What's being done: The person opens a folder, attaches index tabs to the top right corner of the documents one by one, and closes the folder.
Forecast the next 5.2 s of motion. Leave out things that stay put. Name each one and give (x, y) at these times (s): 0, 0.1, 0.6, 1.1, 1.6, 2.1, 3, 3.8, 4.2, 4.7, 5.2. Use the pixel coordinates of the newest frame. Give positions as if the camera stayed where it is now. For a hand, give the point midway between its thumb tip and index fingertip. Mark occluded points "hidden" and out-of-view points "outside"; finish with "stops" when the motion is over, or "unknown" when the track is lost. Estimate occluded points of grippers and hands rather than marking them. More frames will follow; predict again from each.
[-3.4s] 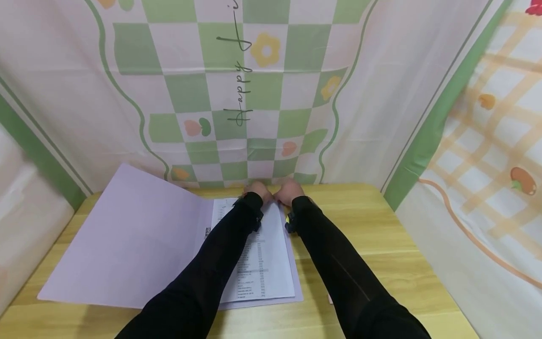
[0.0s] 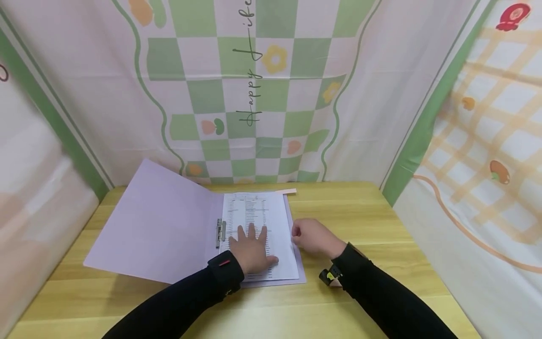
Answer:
white printed sheet: (257, 224) (257, 224) (257, 224) (257, 224) (257, 224) (260, 246) (262, 243) (262, 245) (259, 242) (256, 243) (249, 238)
pink index tab: (287, 191) (287, 191) (287, 191) (287, 191) (287, 191) (287, 191) (288, 188) (284, 186) (277, 181) (278, 175) (228, 162)
left hand: (279, 245) (281, 248) (283, 247) (294, 253) (294, 250) (291, 236) (290, 234) (290, 234) (288, 229) (283, 231) (261, 231)
right hand: (302, 240) (302, 240) (305, 240) (307, 240) (308, 240) (308, 239) (306, 241) (298, 238) (295, 238) (295, 243) (287, 244)

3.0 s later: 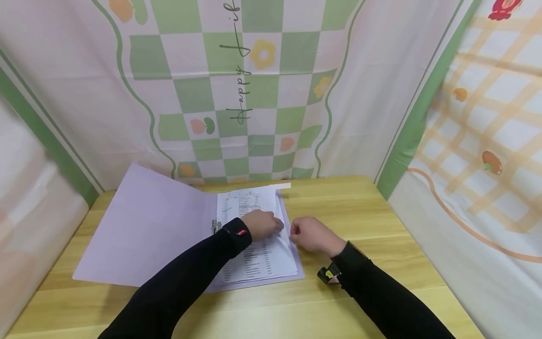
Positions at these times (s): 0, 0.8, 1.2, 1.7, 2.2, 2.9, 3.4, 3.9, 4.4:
white printed sheet: (254, 244) (254, 245) (252, 242) (249, 244) (240, 239) (205, 236) (191, 236) (187, 239) (185, 240)
pink index tab: (281, 186) (276, 184) (269, 179) (271, 173) (219, 162) (172, 170) (163, 177) (161, 181) (161, 186)
left hand: (285, 232) (285, 232) (282, 228) (278, 230) (254, 231) (206, 230) (178, 232) (180, 236) (183, 243)
right hand: (301, 239) (293, 236) (290, 236) (290, 242) (282, 242) stops

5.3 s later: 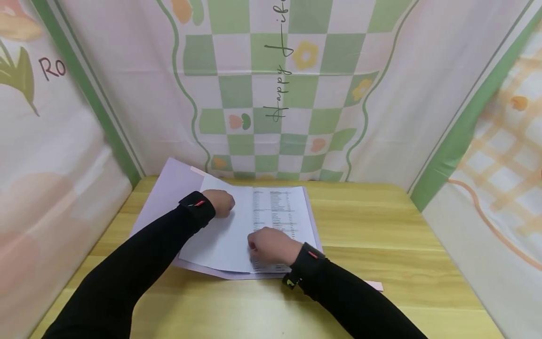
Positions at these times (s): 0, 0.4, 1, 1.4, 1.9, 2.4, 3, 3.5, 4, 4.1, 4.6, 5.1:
pink index tab pad: (375, 286) (375, 286) (375, 286) (375, 286) (375, 286) (375, 286) (375, 286) (375, 286) (367, 284) (365, 283) (357, 281) (358, 281)
left hand: (235, 213) (238, 208) (261, 221) (261, 202) (265, 199) (262, 229) (257, 248) (261, 260) (261, 264) (260, 265) (255, 266) (271, 280)
right hand: (262, 254) (258, 260) (261, 260) (261, 261) (262, 261) (259, 261) (260, 271) (288, 263) (301, 262) (307, 262) (365, 282) (369, 290)

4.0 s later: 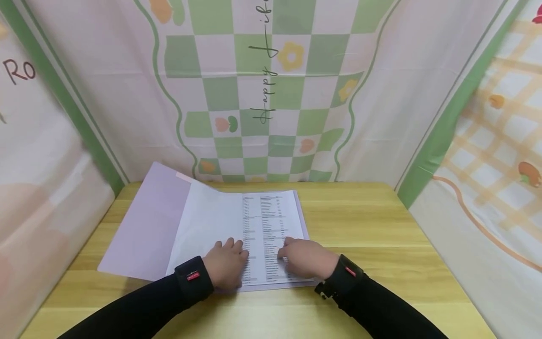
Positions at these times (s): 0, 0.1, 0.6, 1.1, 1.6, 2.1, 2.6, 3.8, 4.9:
pink index tab pad: (355, 285) (354, 285) (349, 284) (350, 283) (308, 263) (285, 245) (281, 242) (280, 246) (284, 249)
left hand: (252, 270) (251, 270) (245, 272) (262, 286) (280, 267) (295, 248) (291, 246) (290, 250) (293, 251)
right hand: (292, 266) (299, 265) (356, 282) (361, 290) (320, 270) (290, 254) (288, 252) (289, 255) (297, 256)

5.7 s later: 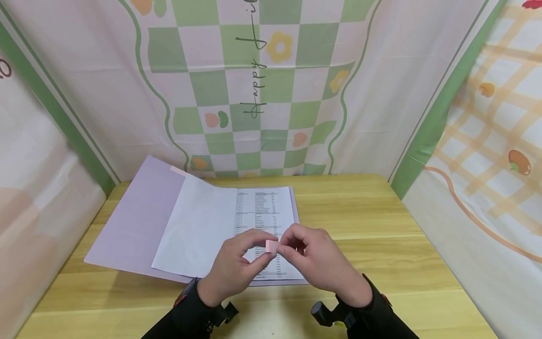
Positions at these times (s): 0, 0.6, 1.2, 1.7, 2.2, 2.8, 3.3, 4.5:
pink index tab pad: (272, 247) (270, 248) (280, 251) (319, 263) (341, 273) (347, 269) (352, 264) (346, 261)
pink index tab: hidden (266, 242) (293, 229) (310, 227) (323, 227) (328, 226) (327, 224) (328, 207)
left hand: (285, 248) (274, 246) (282, 250) (317, 268) (342, 276) (346, 280) (352, 281) (335, 244)
right hand: (287, 251) (290, 251) (309, 237) (328, 234) (340, 235) (346, 233) (344, 230) (342, 213)

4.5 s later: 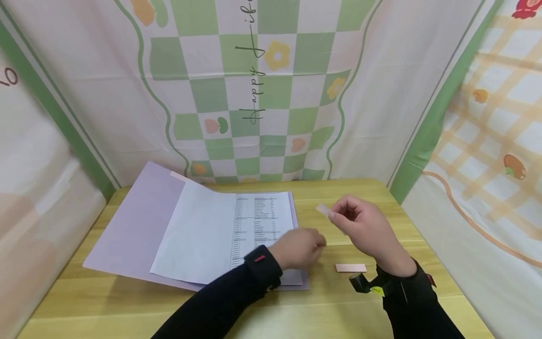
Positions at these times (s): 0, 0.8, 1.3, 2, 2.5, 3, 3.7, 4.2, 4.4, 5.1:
pink index tab: (325, 211) (298, 204) (290, 201) (280, 186) (283, 185) (285, 189) stops
left hand: (333, 248) (300, 204) (293, 201) (279, 188) (282, 188) (288, 191) stops
right hand: (339, 217) (314, 208) (304, 205) (295, 187) (295, 185) (300, 192) stops

